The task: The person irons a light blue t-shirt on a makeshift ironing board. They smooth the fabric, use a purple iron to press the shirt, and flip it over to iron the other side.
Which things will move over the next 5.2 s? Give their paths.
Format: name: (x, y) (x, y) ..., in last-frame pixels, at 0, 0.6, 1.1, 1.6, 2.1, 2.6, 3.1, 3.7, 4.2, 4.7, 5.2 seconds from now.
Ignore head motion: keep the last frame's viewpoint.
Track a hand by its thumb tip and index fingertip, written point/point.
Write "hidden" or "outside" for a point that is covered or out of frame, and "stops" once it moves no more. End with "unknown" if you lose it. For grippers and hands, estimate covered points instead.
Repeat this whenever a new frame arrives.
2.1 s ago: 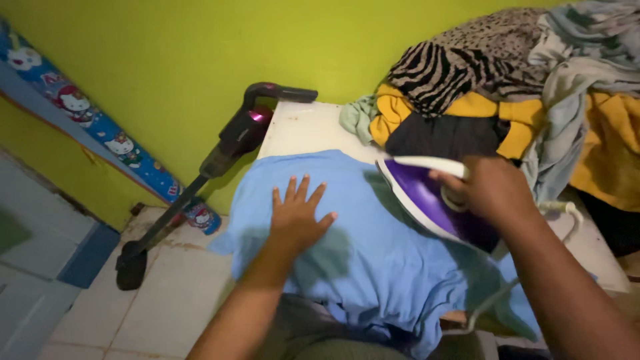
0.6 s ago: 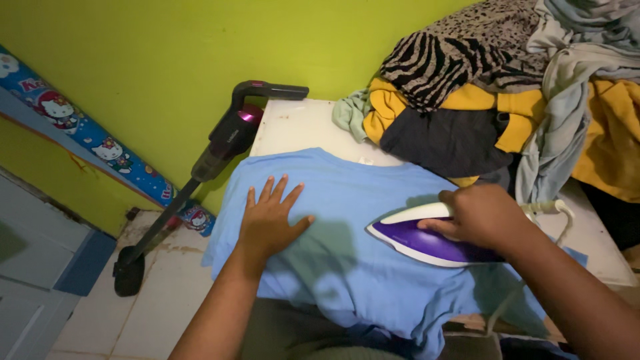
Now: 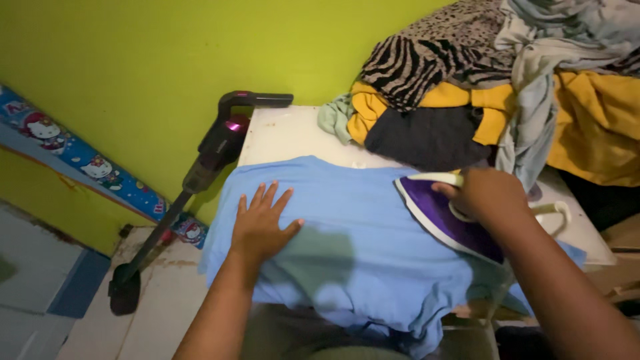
purple and white iron: (450, 215) outside outside outside outside stops
light blue t-shirt: (355, 240) (355, 240) (355, 240) (355, 240) (357, 250) (354, 222) (371, 199) (354, 203) (369, 206) (366, 213) (364, 215)
left hand: (301, 223)/(289, 188) (299, 224)/(286, 188) (289, 216)/(285, 190) (277, 210)/(262, 178) (262, 223)/(247, 195) (181, 132)/(179, 123) (288, 95)/(271, 58) (242, 221)/(221, 197) (229, 226)/(228, 211) (213, 232)/(216, 221) (223, 241)/(220, 239)
right hand: (432, 190)/(465, 190) outside outside outside (438, 243)/(464, 204) (515, 176)/(525, 171) (481, 114)/(492, 91) (455, 224)/(475, 241) (504, 228)/(505, 232) (502, 241)/(513, 247) (499, 241)/(504, 245)

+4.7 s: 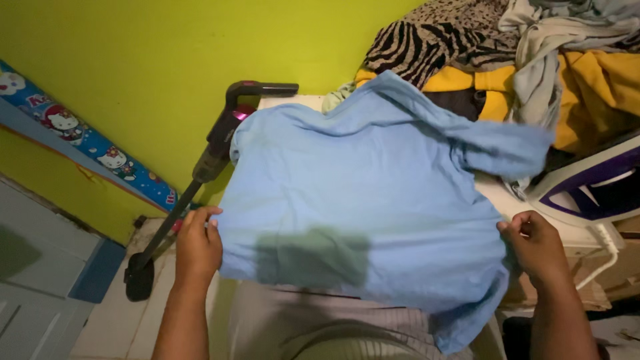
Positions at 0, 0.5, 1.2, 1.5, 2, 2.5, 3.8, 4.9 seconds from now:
light blue t-shirt: (365, 200) (363, 203) (363, 210) (359, 209) (361, 216) (369, 215) (362, 212) (365, 212)
left hand: (214, 220)/(217, 209) (224, 229)/(221, 227) (203, 202)/(197, 197) (295, 204)/(290, 175) (293, 191)/(280, 164) (363, 191)/(355, 165) (269, 191)/(259, 166) (285, 202)/(273, 177)
right hand: (499, 224)/(511, 230) (496, 224)/(502, 227) (483, 203)/(493, 200) (339, 207)/(344, 172) (426, 184)/(435, 166) (427, 183)/(438, 163) (495, 181)/(486, 181) (446, 171)/(446, 170)

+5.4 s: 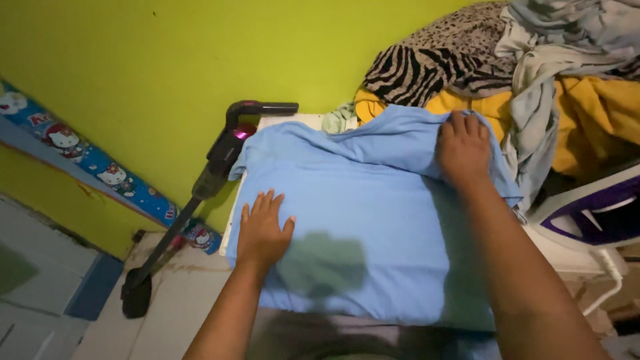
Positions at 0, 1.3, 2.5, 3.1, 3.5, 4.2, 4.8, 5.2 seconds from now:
purple and white iron: (592, 212) (535, 210) (302, 215) (303, 210) (299, 194) (333, 195) (358, 187) (347, 213)
light blue t-shirt: (370, 220) (375, 229) (356, 223) stops
left hand: (291, 220)/(279, 196) (250, 257)/(249, 247) (268, 264)/(248, 253) (269, 262)/(249, 253) (268, 263)/(249, 254) (266, 249)/(252, 244) (275, 206)/(270, 185) (263, 210)/(261, 187)
right hand: (443, 134)/(447, 129) (546, 219)/(568, 220) (276, 222)/(302, 196) (275, 215)/(303, 191) (265, 187)/(297, 174) (298, 183)/(332, 174) (330, 168)/(363, 166) (321, 219)/(349, 197)

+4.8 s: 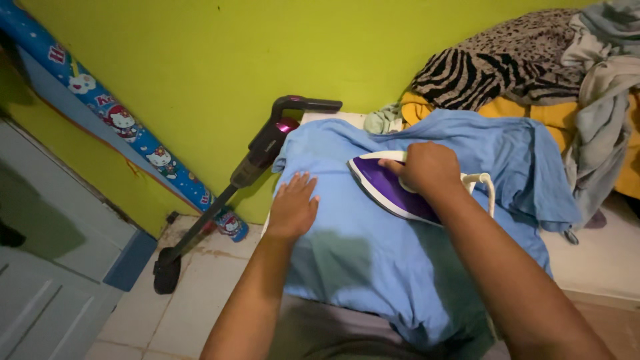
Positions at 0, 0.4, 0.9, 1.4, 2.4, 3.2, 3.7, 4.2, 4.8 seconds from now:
purple and white iron: (405, 187) (391, 212) (391, 194) (458, 210) (499, 217) (521, 217) (435, 233) (388, 237) (386, 206)
right hand: (378, 165)/(412, 166) (367, 215)/(396, 196) (361, 184)/(396, 177) (428, 196)/(463, 189) (473, 189)/(507, 192) (494, 199)/(536, 201) (410, 227)/(444, 213) (369, 236)/(396, 216) (364, 201)/(396, 187)

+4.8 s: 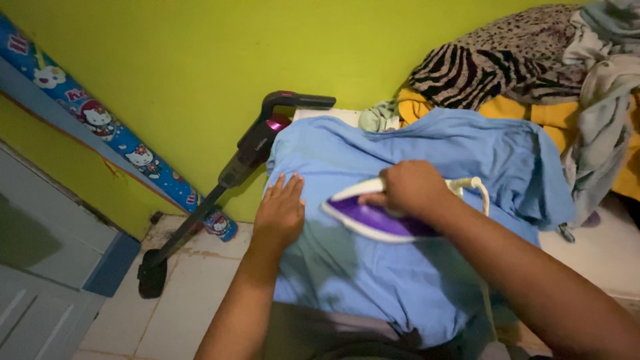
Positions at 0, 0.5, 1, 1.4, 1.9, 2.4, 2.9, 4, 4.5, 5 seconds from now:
purple and white iron: (385, 211) (395, 239) (446, 227) (504, 221) (466, 261) (412, 232) (371, 209) (541, 261) (432, 214) (489, 232)
left hand: (302, 202)/(300, 178) (301, 201)/(299, 178) (302, 201)/(300, 178) (303, 200)/(300, 177) (304, 200)/(301, 176) (305, 197)/(300, 179) (300, 193)/(296, 177) (305, 192)/(298, 175) (302, 189)/(301, 177) (308, 192)/(301, 175)
right hand: (363, 205)/(396, 192) (374, 236)/(401, 215) (423, 218)/(454, 207) (478, 205)/(519, 209) (447, 251)/(479, 234) (386, 230)/(414, 213) (343, 205)/(378, 192) (508, 234)/(554, 242) (399, 201)/(435, 196) (453, 211)/(494, 211)

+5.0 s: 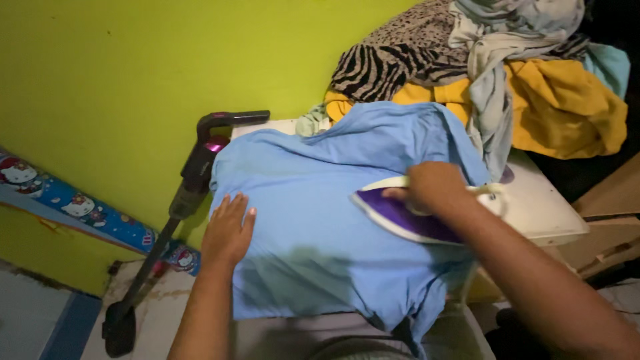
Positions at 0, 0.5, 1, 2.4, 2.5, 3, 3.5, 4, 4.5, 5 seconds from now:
purple and white iron: (415, 210) (538, 178) (566, 172) (547, 185) stops
light blue t-shirt: (345, 215) (345, 215) (345, 215) (340, 238) (336, 238) (345, 224) (352, 188) (344, 215) (332, 224) (325, 231)
left hand: (252, 211)/(244, 196) (252, 211)/(243, 195) (251, 214)/(242, 197) (237, 258)/(199, 196) (245, 256)/(206, 187) (202, 163)/(185, 146) (251, 116)/(217, 75) (239, 237)/(216, 216) (219, 246)/(206, 218) (299, 248)/(291, 223)
right hand: (385, 198)/(419, 190) (552, 155)/(571, 169) (608, 175)/(583, 184) (430, 232)/(444, 179) (426, 239)/(440, 179) (460, 145)/(473, 124) (431, 91)/(438, 54) (447, 220)/(448, 207) (447, 218)/(451, 194) (391, 185)/(384, 179)

